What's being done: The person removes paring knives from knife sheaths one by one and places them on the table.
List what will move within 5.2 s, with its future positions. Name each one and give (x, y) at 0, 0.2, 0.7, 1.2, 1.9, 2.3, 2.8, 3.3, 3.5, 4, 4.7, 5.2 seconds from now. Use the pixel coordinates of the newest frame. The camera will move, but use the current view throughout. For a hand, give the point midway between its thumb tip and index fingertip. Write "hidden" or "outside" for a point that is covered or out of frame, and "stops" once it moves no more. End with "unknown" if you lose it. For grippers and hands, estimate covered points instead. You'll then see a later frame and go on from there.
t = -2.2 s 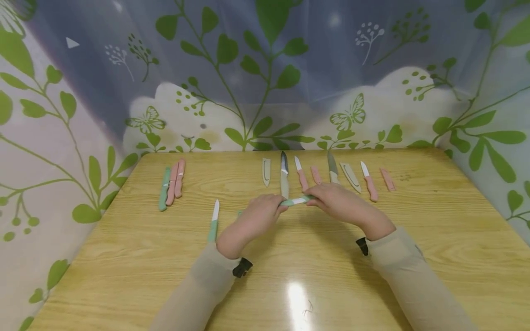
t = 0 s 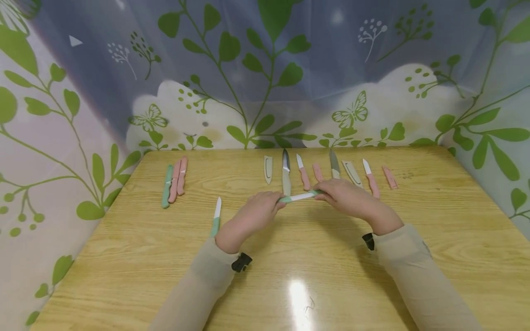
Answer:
green-handled paring knife: (288, 199) (287, 197) (258, 199) (254, 221) (260, 222) stops
green knife sheath: (318, 193) (320, 190) (311, 204) (285, 235) (287, 233) (287, 233) (287, 233) (288, 233) (287, 234) (287, 233) (287, 233) (288, 225)
pink-handled paring knife: (181, 181) (181, 181) (181, 181) (181, 181) (181, 181) (181, 181) hidden hidden hidden (182, 174) (192, 176) (205, 166)
pink knife sheath: (184, 165) (184, 165) (184, 165) (184, 165) (184, 165) (184, 165) (184, 165) (184, 165) (184, 165) (184, 165) (200, 168) (219, 155)
left hand: (285, 202) (282, 203) (263, 216) (262, 226) (263, 222) (251, 196) (207, 161) (193, 169) (191, 174) (191, 177) (193, 180) (212, 167)
right hand: (311, 194) (315, 193) (309, 204) (283, 233) (284, 228) (283, 227) (284, 226) (284, 224) (284, 226) (283, 225) (283, 223) (297, 193)

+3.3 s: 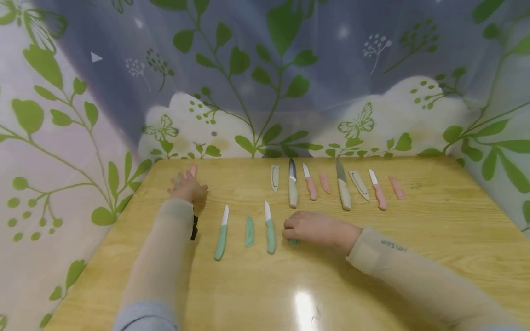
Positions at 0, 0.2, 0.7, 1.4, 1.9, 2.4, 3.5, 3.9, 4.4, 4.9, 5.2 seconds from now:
pink-handled paring knife: hidden hidden (191, 181) (201, 183) (214, 173) (264, 189) (301, 210) (303, 211) stops
pink knife sheath: (193, 171) (193, 171) (194, 172) (209, 176) (228, 164) (284, 181) (317, 207) (318, 210) stops
left hand: (201, 176) (199, 181) (199, 184) (201, 187) (220, 175) (265, 191) (301, 210) stops
right hand: (290, 232) (290, 234) (290, 233) (289, 231) (303, 201) (312, 198) (309, 207) stops

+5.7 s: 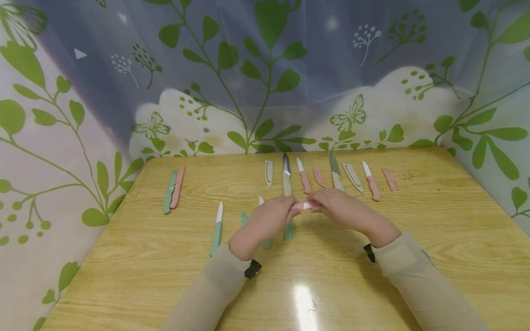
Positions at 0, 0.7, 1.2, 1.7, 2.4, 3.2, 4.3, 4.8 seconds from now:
pink-handled paring knife: (299, 207) (299, 206) (299, 206) (299, 206) (299, 206) (299, 205) (295, 202) (290, 200)
pink knife sheath: (314, 205) (315, 205) (315, 205) (316, 204) (317, 203) (318, 201) (328, 195) (327, 204)
left hand: (298, 207) (298, 207) (297, 208) (297, 208) (296, 208) (295, 207) (291, 204) (286, 206)
right hand: (307, 205) (308, 205) (308, 204) (309, 204) (311, 204) (311, 202) (322, 196) (322, 204)

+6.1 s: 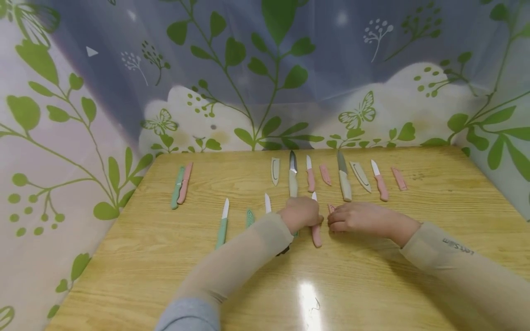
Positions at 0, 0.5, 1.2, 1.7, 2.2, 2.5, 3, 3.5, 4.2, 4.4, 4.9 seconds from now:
pink knife sheath: (332, 213) (332, 213) (332, 212) (332, 212) (333, 211) (332, 211) (337, 224) stops
pink-handled paring knife: (184, 188) (184, 188) (184, 188) (184, 186) (185, 184) (186, 184) (189, 184) (199, 170) (281, 183) (297, 186) (317, 200)
pink knife sheath: (188, 172) (188, 172) (188, 172) (188, 172) (187, 171) (189, 171) (193, 173) (209, 157) (304, 173) (318, 177) (332, 197)
left hand: (312, 219) (312, 219) (225, 157) (192, 173) (194, 183) (195, 182) (192, 187) (204, 172) (283, 186) (295, 191) (314, 201)
right hand: (330, 225) (331, 226) (331, 225) (332, 227) (331, 227) (332, 227) (333, 221) (334, 201) (332, 186) (332, 187) (328, 194)

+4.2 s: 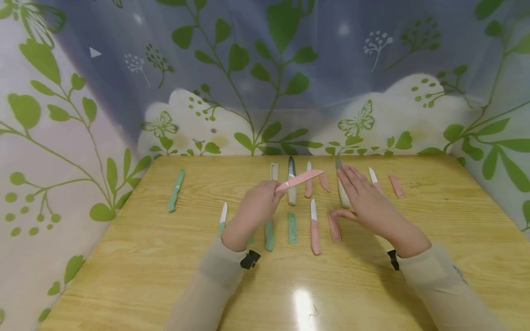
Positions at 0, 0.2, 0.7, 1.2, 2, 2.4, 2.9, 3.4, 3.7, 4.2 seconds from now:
pink-handled paring knife: (282, 188) (297, 190) (317, 204) (320, 208) stops
pink knife sheath: (305, 177) (318, 182) (332, 202) (334, 207) (336, 212) (336, 212) (338, 211) stops
left hand: (282, 191) (295, 195) (313, 206) (316, 210) (319, 213) stops
right hand: (332, 192) (332, 192) (327, 199) (324, 209) (330, 212) (330, 211) (331, 211) (332, 211) (333, 210) (335, 209)

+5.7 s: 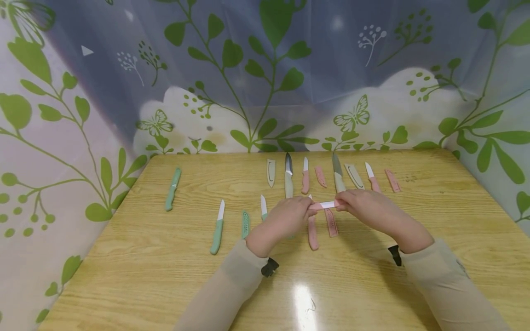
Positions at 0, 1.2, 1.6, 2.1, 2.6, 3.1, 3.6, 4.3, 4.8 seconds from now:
pink-handled paring knife: (319, 206) (318, 206) (318, 205) (314, 200) (326, 212) (346, 217) (349, 231) (356, 235) (353, 226)
pink knife sheath: (340, 204) (342, 203) (345, 202) (357, 192) (368, 207) (368, 223) (367, 214) stops
left hand: (312, 209) (311, 209) (310, 209) (307, 206) (322, 220) (337, 227) (346, 229) (350, 221) (279, 166)
right hand: (335, 204) (337, 205) (338, 203) (348, 195) (361, 208) (362, 223) (363, 226) (368, 226) (369, 224)

